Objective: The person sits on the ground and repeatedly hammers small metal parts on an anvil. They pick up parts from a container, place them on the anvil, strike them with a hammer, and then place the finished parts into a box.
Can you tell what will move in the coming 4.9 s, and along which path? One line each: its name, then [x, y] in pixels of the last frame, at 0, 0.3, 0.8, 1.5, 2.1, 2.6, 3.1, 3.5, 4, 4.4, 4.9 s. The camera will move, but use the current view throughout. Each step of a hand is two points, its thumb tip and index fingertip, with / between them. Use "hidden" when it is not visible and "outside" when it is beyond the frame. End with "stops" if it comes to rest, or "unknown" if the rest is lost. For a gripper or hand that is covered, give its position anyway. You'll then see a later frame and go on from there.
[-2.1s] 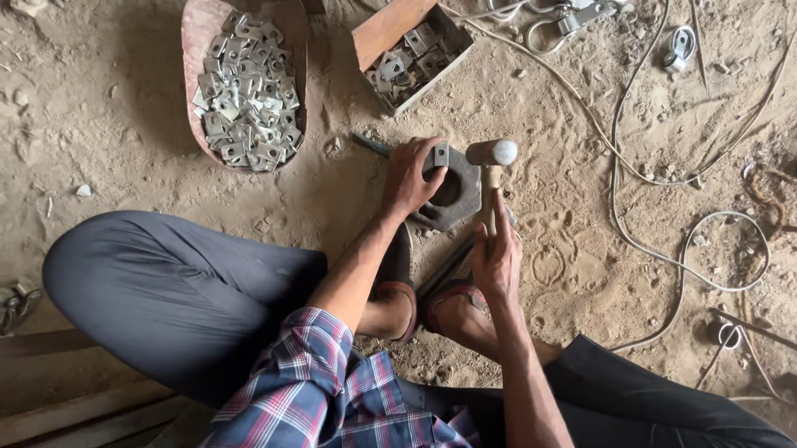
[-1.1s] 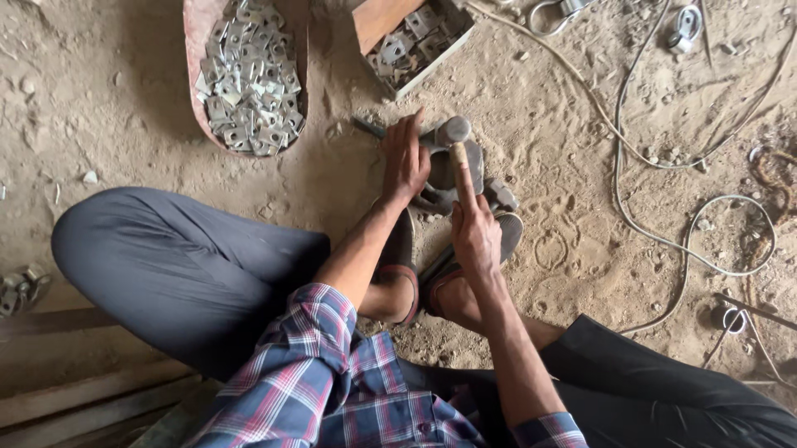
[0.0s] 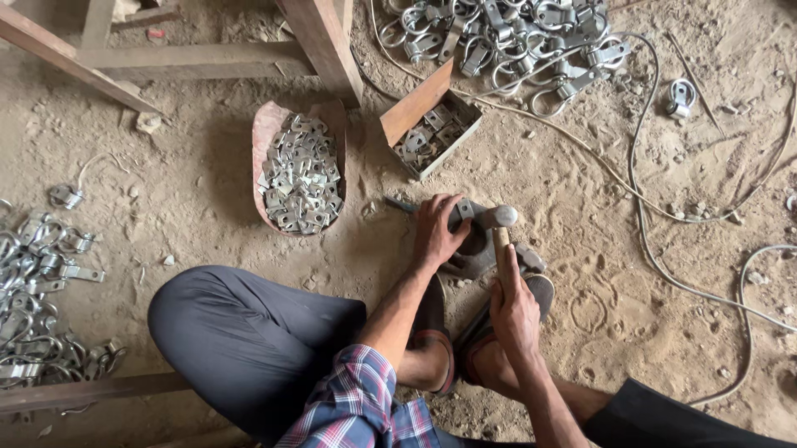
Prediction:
hammer with wooden handle: [502, 246] [503, 247] [502, 240] [495, 214] [476, 228] [489, 245] [495, 239] [494, 236] [490, 240] stops
small metal plate with hole: [464, 209] [464, 209] [464, 202] [453, 183] [453, 183] [453, 183] hidden hidden hidden hidden hidden
left hand: [469, 224]/[458, 195] [469, 224]/[457, 196] [465, 218]/[455, 191] [433, 209]/[420, 176] [434, 211]/[430, 181] [436, 204]/[443, 182] [438, 164]/[448, 156] [450, 163]/[452, 150] [410, 113]/[409, 90] [335, 187]/[334, 171] [293, 169]/[296, 155]
right hand: [496, 280]/[513, 245] [499, 281]/[515, 246] [496, 272]/[511, 238] [484, 248]/[501, 217] [479, 268]/[483, 228] [493, 281]/[497, 241] [495, 275]/[504, 236] [495, 277]/[503, 234] [491, 277]/[499, 237] stops

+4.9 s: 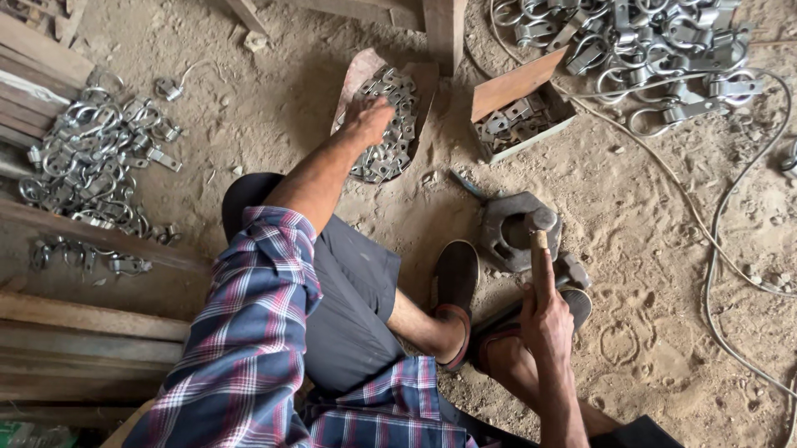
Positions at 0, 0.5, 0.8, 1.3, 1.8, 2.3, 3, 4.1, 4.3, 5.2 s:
small metal plate with hole: hidden hidden hidden hidden hidden hidden hidden hidden [363, 96] [380, 82]
left hand: [378, 131]/[385, 119] [384, 127]/[404, 117] [389, 128]/[404, 122] [395, 140]/[406, 117] [374, 108]/[378, 95] [365, 126]/[364, 109] [381, 124]/[381, 96] [361, 107]/[367, 97] [355, 98]/[357, 82] [374, 84]/[372, 77]

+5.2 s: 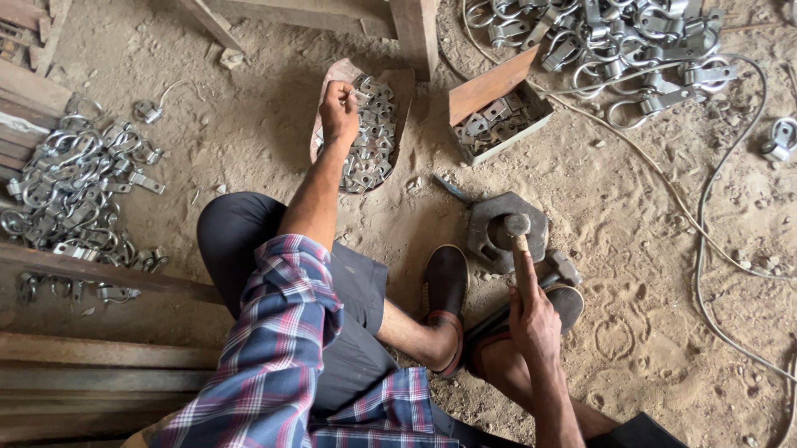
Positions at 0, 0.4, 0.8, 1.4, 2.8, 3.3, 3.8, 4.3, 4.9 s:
hammer with wooden handle: [522, 254] [528, 252] [523, 251] [526, 247] [531, 219] [517, 229] [516, 232] [525, 235] [527, 223]
small metal plate with hole: [357, 95] [470, 145] [500, 175] [509, 193] [512, 202] stops
left hand: [353, 96]/[351, 89] [463, 143]/[469, 133] [494, 178]/[504, 164] [504, 191]/[508, 182] [382, 286]/[389, 257] [409, 288]/[422, 282] [369, 255]/[387, 224] [355, 224]/[374, 211] [354, 250]/[353, 220]
right hand: [513, 288]/[530, 252] [520, 286]/[535, 248] [518, 284]/[532, 247] [518, 279]/[540, 248] [520, 252]/[533, 225] [504, 265]/[524, 228] [513, 270]/[527, 236] [518, 268]/[535, 235] [514, 260]/[536, 222]

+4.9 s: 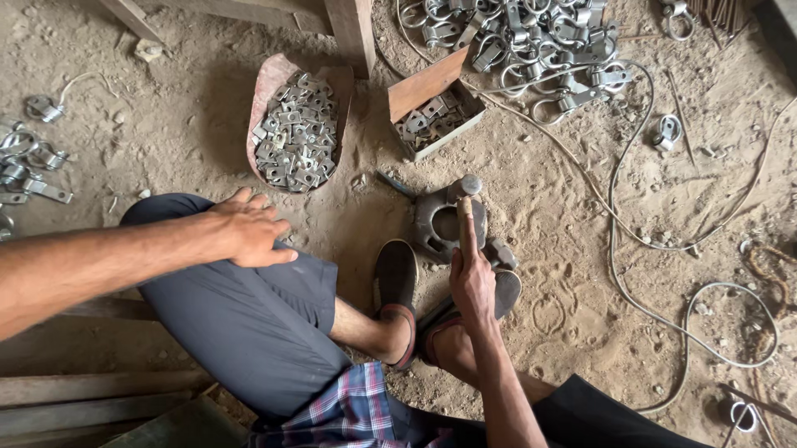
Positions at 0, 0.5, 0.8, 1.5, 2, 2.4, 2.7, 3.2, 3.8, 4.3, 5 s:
hammer with wooden handle: [466, 215] [481, 214] [513, 201] [464, 208] [471, 214] [470, 209] [476, 205] [449, 205] [484, 203] [484, 212] [499, 210]
left hand: [291, 257]/[286, 224] [313, 236]/[323, 227] [382, 289]/[376, 279] [397, 293]/[400, 275] [399, 291]/[404, 272] [398, 291]/[405, 272] [394, 283]/[410, 258] [386, 284]/[405, 258] [401, 284]/[407, 266] [417, 273]/[419, 258] [438, 158]/[443, 158]
right hand: [456, 252]/[474, 213] [471, 246]/[492, 214] [494, 238]/[522, 209] [454, 246]/[470, 208] [460, 252]/[479, 215] [461, 243]/[478, 212] [464, 245]/[475, 209] [443, 246]/[458, 213] [474, 240]/[493, 207] [479, 249]/[491, 211] [494, 250]/[509, 212]

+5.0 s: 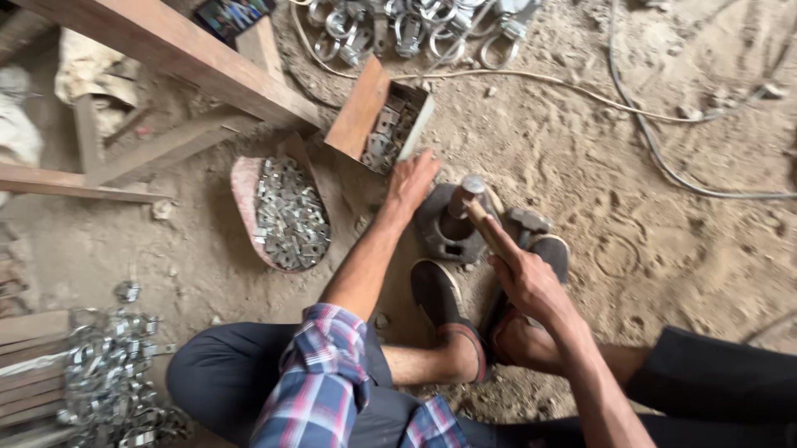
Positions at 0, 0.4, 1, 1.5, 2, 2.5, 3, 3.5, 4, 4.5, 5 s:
hammer with wooden handle: [481, 218] [484, 229] [471, 242] [466, 238] [471, 229] [477, 218] [472, 208] [449, 223] [449, 212] [449, 219] [450, 219]
small metal plate with hole: hidden hidden hidden [424, 181] [429, 191] [434, 197] [447, 201] stops
left hand: [424, 170]/[429, 168] [425, 172]/[430, 168] [420, 171]/[422, 174] [423, 183]/[419, 170] [433, 194]/[423, 182] [441, 210]/[426, 183] [407, 297]/[413, 264] [396, 283]/[392, 257] [398, 285]/[395, 257] [400, 285]/[398, 257] [403, 288]/[401, 261]
right hand: [495, 261]/[492, 215] [499, 267]/[495, 228] [489, 277]/[474, 233] [482, 271]/[469, 229] [487, 268]/[479, 228] [491, 257]/[490, 216] [477, 251]/[480, 214] [457, 264]/[451, 223] [458, 251]/[457, 217] [463, 264]/[454, 221] [463, 261]/[457, 217]

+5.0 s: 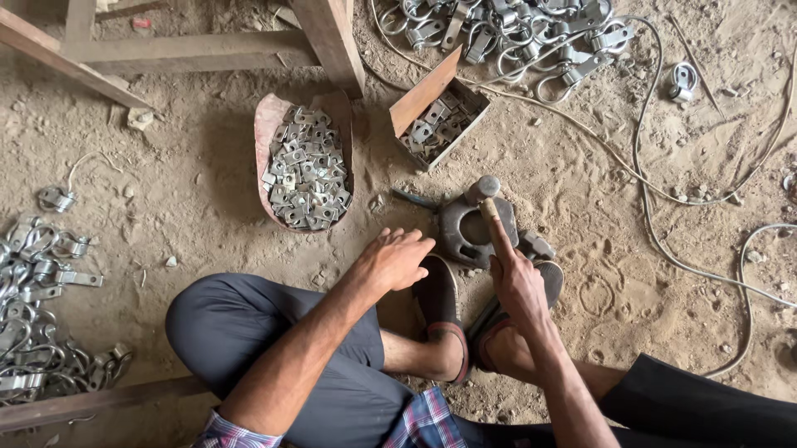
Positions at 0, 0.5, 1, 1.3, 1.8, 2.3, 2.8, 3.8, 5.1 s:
hammer with wooden handle: [492, 217] [497, 214] [507, 200] [484, 208] [498, 213] [508, 202] [486, 219] [490, 223] [497, 220]
left hand: [423, 274]/[423, 246] [419, 272]/[420, 247] [417, 274]/[417, 247] [420, 272]/[418, 247] [417, 273]/[415, 250] [419, 272]/[417, 248] [421, 270]/[420, 245] [418, 266]/[420, 241] [453, 213]/[442, 194]
right hand: [492, 259]/[501, 215] [502, 258]/[505, 213] [505, 240]/[516, 202] [488, 246]/[491, 207] [498, 247]/[507, 215] [500, 244]/[515, 209] [484, 258]/[491, 218] [486, 265]/[499, 221] [494, 260]/[505, 219]

